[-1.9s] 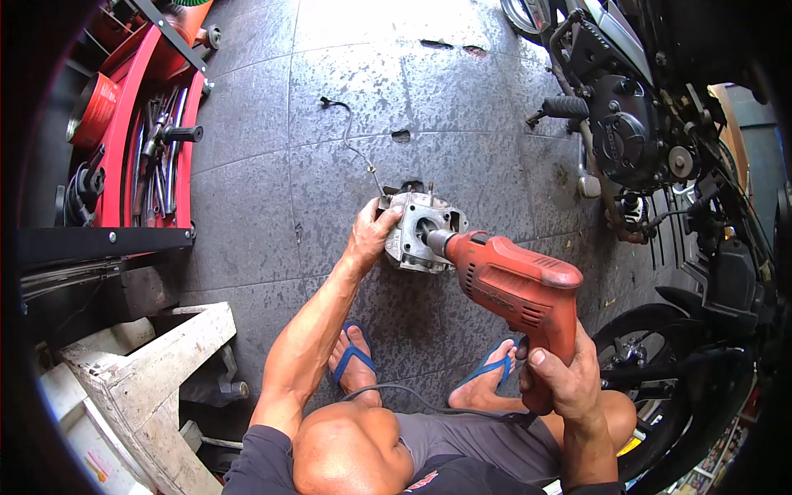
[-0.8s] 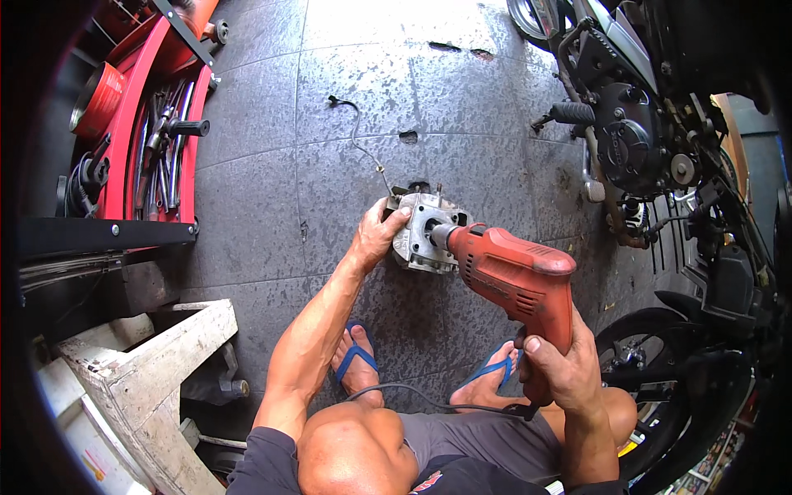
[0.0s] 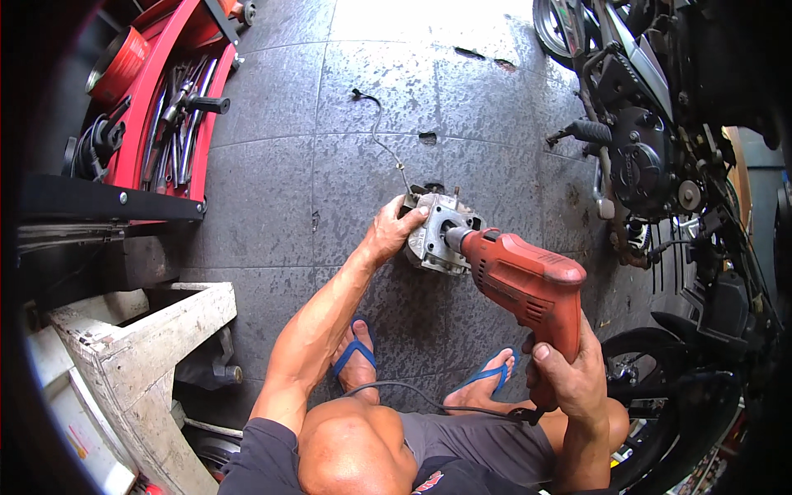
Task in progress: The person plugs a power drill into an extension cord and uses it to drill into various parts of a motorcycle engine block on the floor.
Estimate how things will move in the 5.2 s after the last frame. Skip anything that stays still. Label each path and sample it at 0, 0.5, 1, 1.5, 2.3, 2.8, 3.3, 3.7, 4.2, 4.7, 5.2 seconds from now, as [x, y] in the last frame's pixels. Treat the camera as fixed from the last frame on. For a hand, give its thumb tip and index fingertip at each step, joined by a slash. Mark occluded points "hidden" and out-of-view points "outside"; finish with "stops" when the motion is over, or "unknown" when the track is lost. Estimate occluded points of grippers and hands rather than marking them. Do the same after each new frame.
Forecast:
red corded power drill: [526, 280] [536, 286] [535, 294] [536, 293] [533, 299] [523, 303] [529, 299] [531, 296] [541, 294] [532, 292] [522, 280]
right hand: [539, 347]/[547, 301] [550, 353]/[557, 302] [550, 361]/[559, 309] [551, 366]/[559, 313] [543, 368]/[549, 320] [537, 375]/[553, 312] [540, 374]/[551, 319] [543, 369]/[551, 317] [552, 367]/[554, 325] [543, 367]/[553, 316] [540, 350]/[548, 303]

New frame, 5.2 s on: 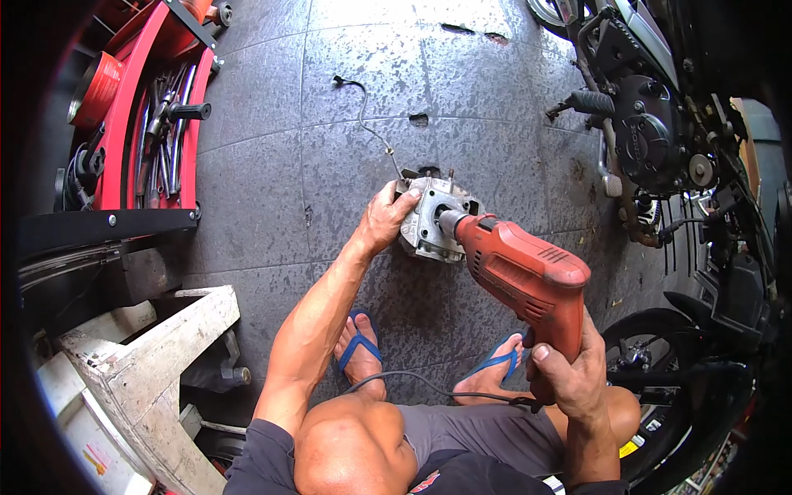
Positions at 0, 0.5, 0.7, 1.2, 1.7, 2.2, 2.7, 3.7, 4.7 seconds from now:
red corded power drill: [523, 270] [533, 273] [522, 272] [534, 290] [517, 341] [515, 356] [523, 371] hidden [503, 404]
metal engine cylinder head with sensor wire: [439, 217] [443, 218] [441, 218] [443, 220] [444, 236] [445, 244] [445, 248] [439, 255] [433, 258]
left hand: [418, 190]/[416, 189] [423, 191]/[420, 189] [422, 191]/[417, 190] [426, 200]/[423, 199] [434, 226]/[424, 208] [437, 255]/[412, 211] [432, 267]/[411, 220] [427, 291]/[407, 230] [409, 295]/[398, 234]
right hand: [543, 347]/[552, 294] [547, 353]/[560, 290] [539, 358]/[558, 290] [545, 374]/[561, 311] [520, 413]/[538, 371] [513, 419]/[529, 384] [520, 430]/[533, 397] unknown

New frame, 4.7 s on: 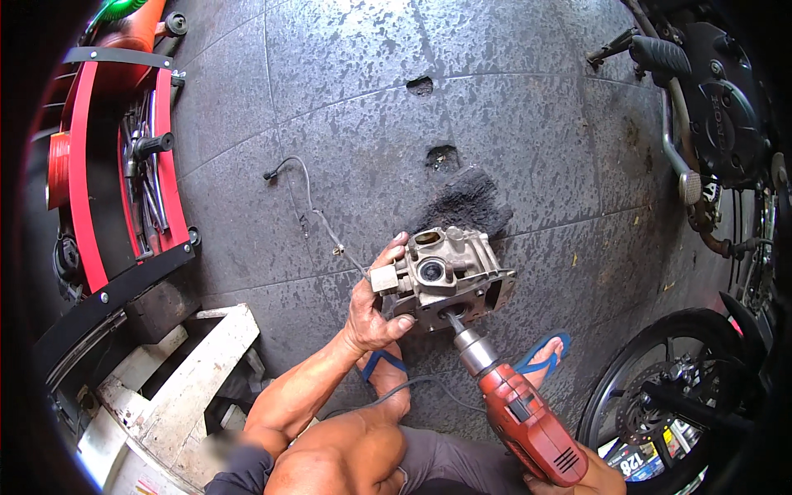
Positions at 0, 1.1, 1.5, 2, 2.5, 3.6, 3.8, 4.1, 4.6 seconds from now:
red corded power drill: [528, 423] [550, 414] [555, 409] [556, 397] [569, 393] [580, 393] [582, 394] stops
metal engine cylinder head with sensor wire: [447, 277] [456, 269] [462, 269] [464, 262] stops
left hand: [417, 326]/[402, 247] [441, 319]/[410, 242] [448, 317]/[414, 241] [446, 297]/[413, 227] [446, 300]/[420, 233] [461, 293]/[427, 231] stops
right hand: [523, 474]/[552, 439] [531, 467]/[558, 432] [536, 463]/[564, 428] [543, 461]/[581, 421] [558, 469]/[588, 416] [565, 472]/[591, 421] [568, 472]/[596, 420] [576, 471]/[598, 423] [578, 471]/[599, 424]

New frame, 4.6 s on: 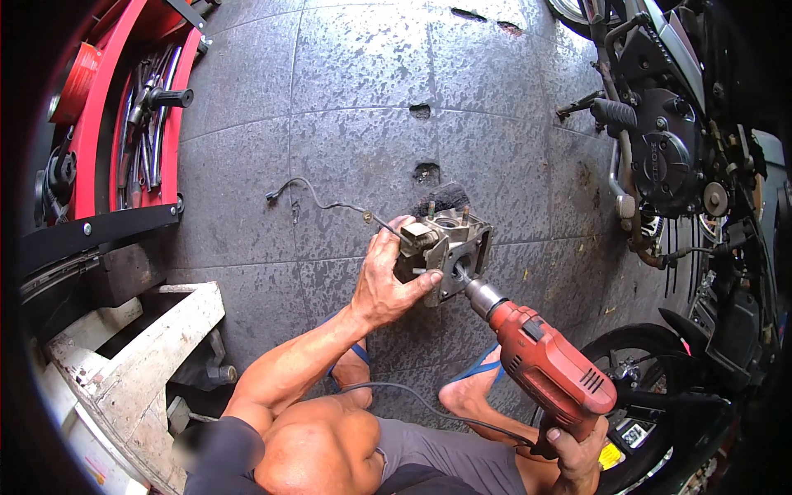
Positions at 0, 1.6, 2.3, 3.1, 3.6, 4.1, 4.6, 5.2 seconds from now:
left hand: [440, 279]/[417, 229] [431, 267]/[412, 224] [437, 269]/[414, 220] [430, 260]/[411, 216] stops
right hand: [553, 431]/[561, 394] [548, 433]/[560, 391] [541, 439]/[556, 396] stops

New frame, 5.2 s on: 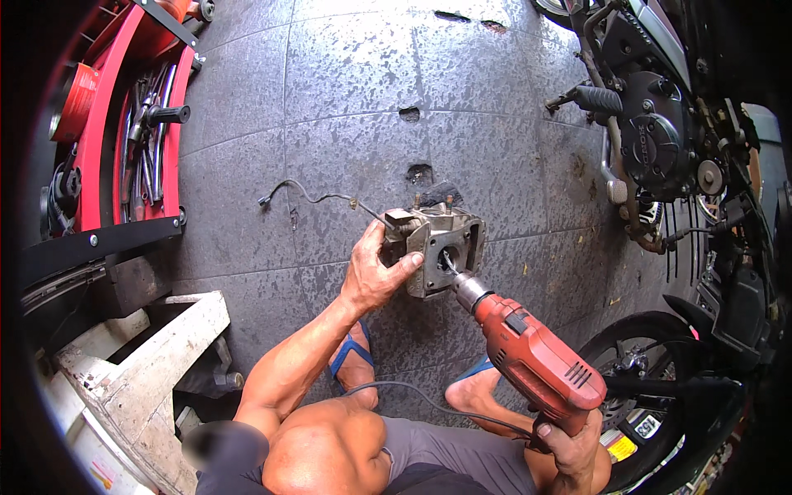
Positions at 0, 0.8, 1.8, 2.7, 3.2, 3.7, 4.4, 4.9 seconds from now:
red corded power drill: [537, 355] [540, 356] [549, 331] [577, 335] [579, 360] [593, 357] [594, 348] [602, 350]
metal engine cylinder head with sensor wire: [436, 249] [434, 244] [424, 227] [425, 219] [429, 228] [432, 232] [408, 237] [433, 224]
left hand: [422, 256]/[406, 218] [425, 241]/[410, 215] [431, 238]/[431, 206] [463, 251]/[460, 244] [415, 159]/[375, 95] [460, 215]/[437, 198] [429, 209]/[421, 203] [416, 185]/[409, 206]
right hand: [542, 430]/[551, 386] [541, 427]/[551, 385] [557, 395]/[554, 358] [581, 401]/[594, 357] [573, 422]/[583, 378] [582, 424]/[596, 383] [583, 415]/[592, 376] [588, 419]/[599, 380]

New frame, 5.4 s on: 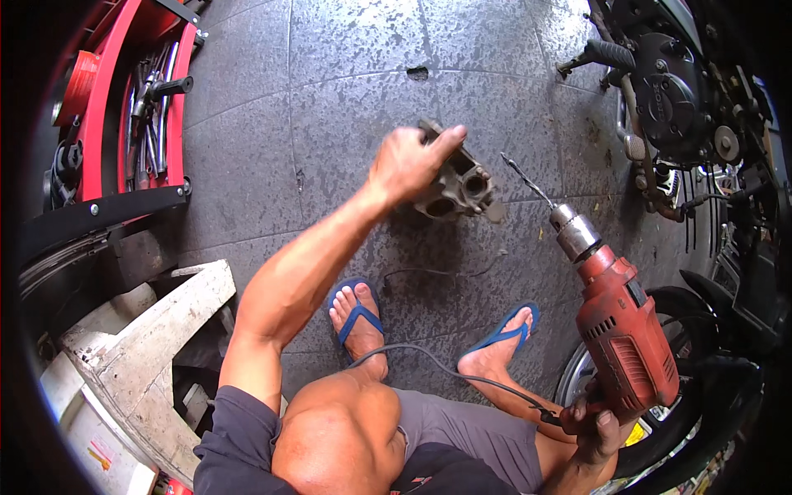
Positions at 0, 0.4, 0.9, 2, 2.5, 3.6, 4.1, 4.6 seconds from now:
red corded power drill: [624, 330] [608, 338] [602, 348] [591, 306] [584, 278] [592, 272] [582, 271] [584, 280]
metal engine cylinder head with sensor wire: [452, 177] [421, 172] [426, 167] [428, 170] [424, 166] [445, 172] [435, 173] [426, 168]
left hand: [464, 129]/[436, 158] [451, 127]/[416, 147] [459, 120]/[427, 137] [463, 128]/[421, 145] [468, 128]/[426, 135] [487, 136]/[437, 129] [473, 135]/[425, 134] [472, 130]/[419, 142]
right hand: [600, 411]/[616, 365] [594, 418]/[614, 366] [582, 431]/[609, 384] [598, 405]/[621, 345] [593, 365]/[614, 304] [604, 386]/[615, 312] [603, 376]/[612, 301] [600, 387]/[615, 313]

